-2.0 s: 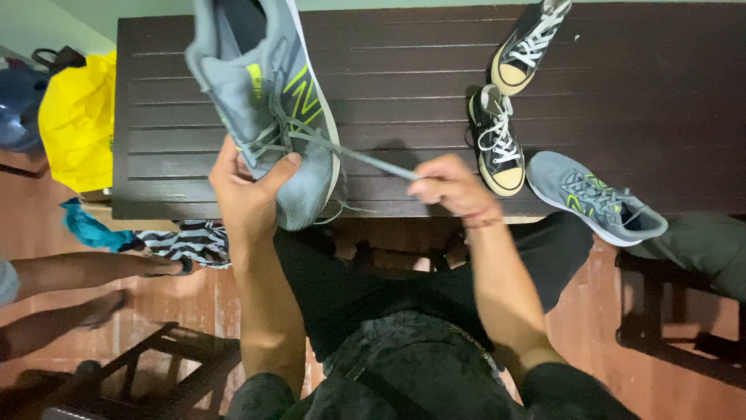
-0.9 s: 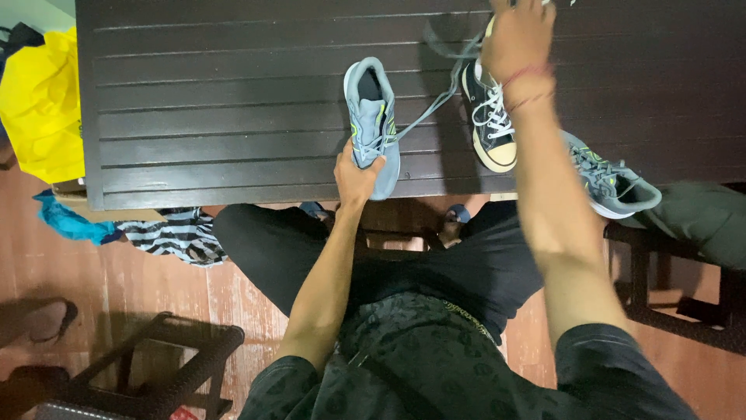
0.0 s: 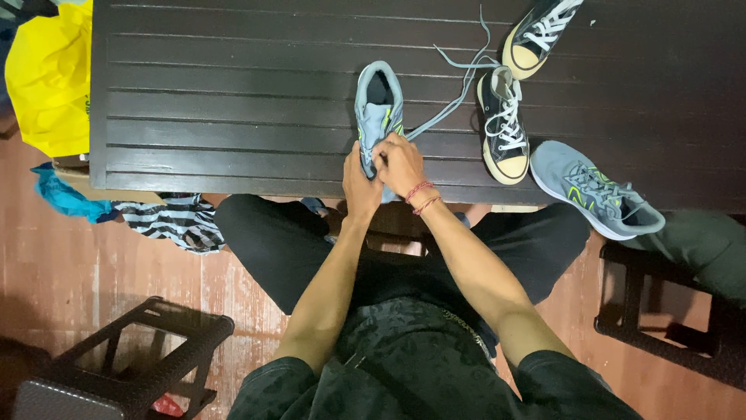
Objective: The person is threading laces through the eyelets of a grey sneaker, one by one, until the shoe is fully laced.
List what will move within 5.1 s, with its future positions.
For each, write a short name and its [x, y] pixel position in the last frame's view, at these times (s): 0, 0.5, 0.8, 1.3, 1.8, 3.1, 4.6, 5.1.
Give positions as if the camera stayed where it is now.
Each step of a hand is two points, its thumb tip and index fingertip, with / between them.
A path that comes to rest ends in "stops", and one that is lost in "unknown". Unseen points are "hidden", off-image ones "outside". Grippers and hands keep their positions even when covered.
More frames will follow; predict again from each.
grey shoelace: [441, 115] [441, 115] [442, 114] [437, 115] [438, 116] [435, 114] [424, 137] [420, 138]
left hand: [380, 168]/[356, 143] [401, 170]/[360, 141] [400, 179]/[368, 136] [391, 167]/[371, 130] [376, 155]/[375, 150] [384, 157]/[386, 155] [362, 157]/[365, 166] [376, 172]/[373, 180]
right hand: [376, 159]/[375, 158] [378, 158]/[378, 157] [381, 157]/[379, 156] [386, 157]/[383, 158] [387, 154]/[382, 153] [389, 145]/[385, 160] [379, 145]/[380, 166] [386, 173]/[375, 168]

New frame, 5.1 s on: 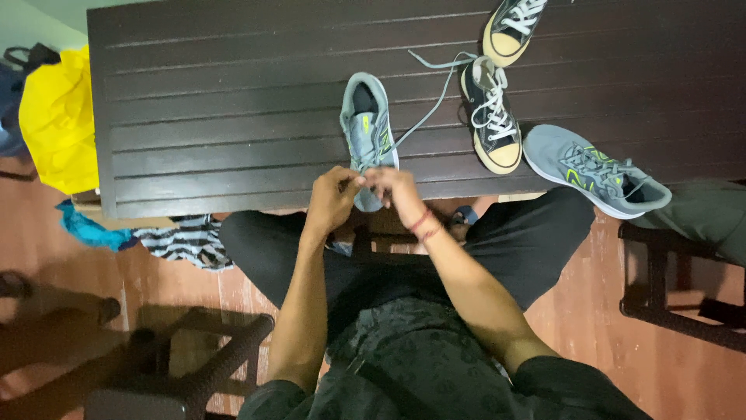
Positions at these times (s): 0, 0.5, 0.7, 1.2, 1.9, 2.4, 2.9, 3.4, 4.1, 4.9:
grey shoelace: [404, 138] [403, 140] [401, 127] [397, 113] [397, 111] [396, 112] [397, 113] [393, 118] [385, 144] [394, 139]
left hand: [363, 176]/[362, 184] [341, 168]/[362, 159] [346, 163]/[360, 159] [388, 151]/[380, 154] [378, 144]/[377, 147] [389, 147]/[387, 149] [389, 141]/[391, 146] [364, 156]/[368, 153] [364, 162]/[365, 161] [366, 170]/[364, 164]
right hand: [375, 176]/[365, 172] [376, 172]/[371, 182] [385, 159]/[377, 165] [366, 180]/[386, 171] [381, 180]/[391, 179] [376, 174]/[386, 164] [385, 182]/[380, 186] [424, 151]/[425, 141] [391, 162]/[392, 167] [419, 145]/[427, 121]

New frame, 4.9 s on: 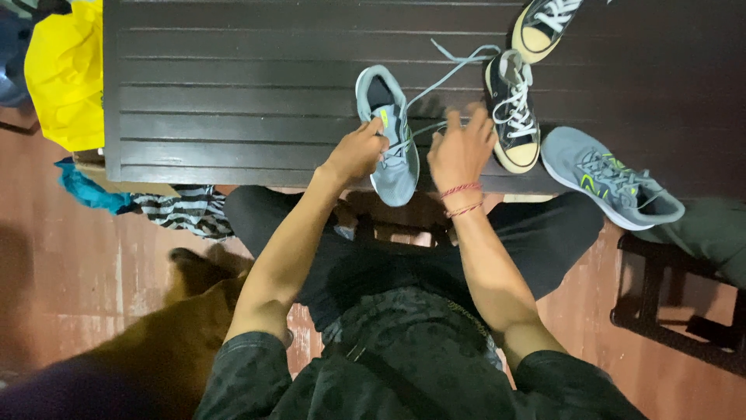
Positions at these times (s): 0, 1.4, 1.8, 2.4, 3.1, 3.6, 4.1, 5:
grey shoelace: [414, 128] [414, 144] [411, 124] [413, 141] [423, 139] [415, 140] [414, 139] [423, 118]
right hand: [438, 137]/[449, 113] [442, 143]/[442, 144] [399, 158]/[399, 158] [436, 146]/[436, 143] [473, 133]/[472, 132] [439, 140]/[439, 142] [433, 133]/[436, 138] [393, 159]/[395, 157]

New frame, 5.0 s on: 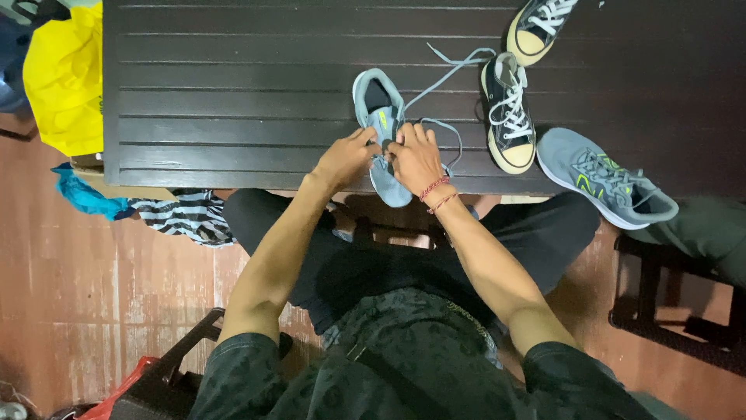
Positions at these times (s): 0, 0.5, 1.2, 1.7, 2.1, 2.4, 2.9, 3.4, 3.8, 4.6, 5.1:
grey shoelace: [421, 119] [421, 116] [431, 117] [432, 120] [433, 121] [431, 122] [429, 123] [424, 141] [427, 143] stops
left hand: [370, 165]/[376, 153] [376, 162]/[374, 156] [385, 169]/[385, 161] [390, 165]/[391, 163] [395, 159]/[392, 155] [386, 166]/[387, 168] [395, 167]/[392, 166] [394, 146]/[385, 173] [388, 192]/[388, 191] [388, 190]/[389, 189] [401, 150]/[397, 148]
right hand: [392, 160]/[394, 157] [398, 147]/[398, 150] [405, 149]/[399, 148] [400, 159]/[397, 168] [385, 178]/[384, 179] [387, 167]/[388, 162] [379, 200]/[377, 202] [388, 176]/[383, 176] [405, 155]/[391, 167] [396, 162]/[391, 162] [395, 182]/[396, 165]

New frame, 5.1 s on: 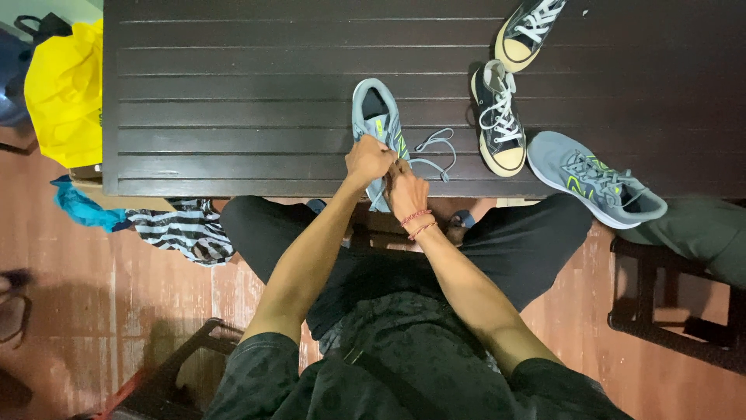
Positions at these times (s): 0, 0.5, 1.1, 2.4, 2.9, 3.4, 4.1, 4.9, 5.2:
grey shoelace: [423, 150] [426, 145] [425, 146] [379, 175] [384, 166] [398, 149] [432, 142] [398, 140] [394, 144]
left hand: [395, 156]/[391, 154] [391, 160]/[396, 161] [388, 159]/[393, 161] [354, 147]/[352, 140] [376, 170]/[371, 166] [365, 161]/[361, 166] [366, 163]/[369, 160] stops
right hand: [389, 187]/[390, 171] [406, 165]/[406, 153] [398, 156]/[403, 150] [390, 175]/[389, 170] [401, 157]/[396, 151] [416, 141]/[415, 142] [392, 161]/[385, 152] [416, 133]/[419, 134] [413, 137]/[410, 131]

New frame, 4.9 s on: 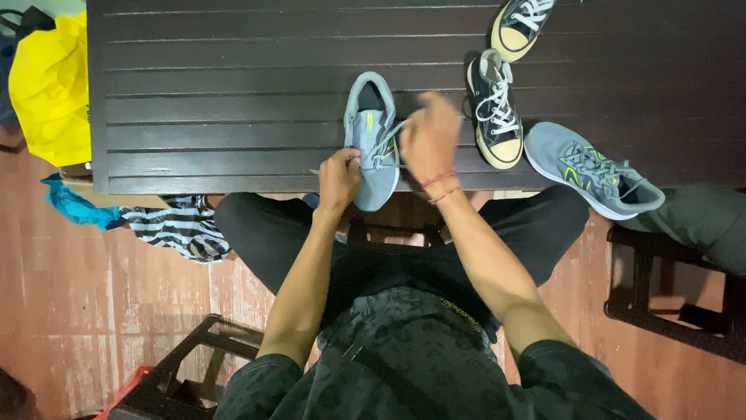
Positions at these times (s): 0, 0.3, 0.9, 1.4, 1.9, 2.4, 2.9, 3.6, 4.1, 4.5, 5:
grey shoelace: [393, 134] [390, 138] [395, 133] [422, 132] [411, 126] [412, 85] [453, 72] [434, 94] [435, 93] [438, 88] [436, 97]
left hand: [355, 159]/[360, 153] [358, 158]/[363, 153] [350, 159]/[355, 147] [376, 165]/[378, 160] [380, 169]/[375, 159] [383, 172]/[380, 162] [382, 165]/[380, 161] [376, 165]/[367, 147] [389, 171]/[383, 164] [384, 169]/[381, 159] [379, 125]/[396, 133]
right hand: [412, 127]/[414, 128] [408, 131]/[405, 125] [411, 135]/[412, 135] [394, 163]/[394, 155] [383, 154]/[386, 161] [413, 12]/[410, 44] [411, 55]/[414, 65] [375, 138]/[377, 144] [366, 127]/[372, 133] [443, 79]/[444, 88] [404, 143]/[399, 103]

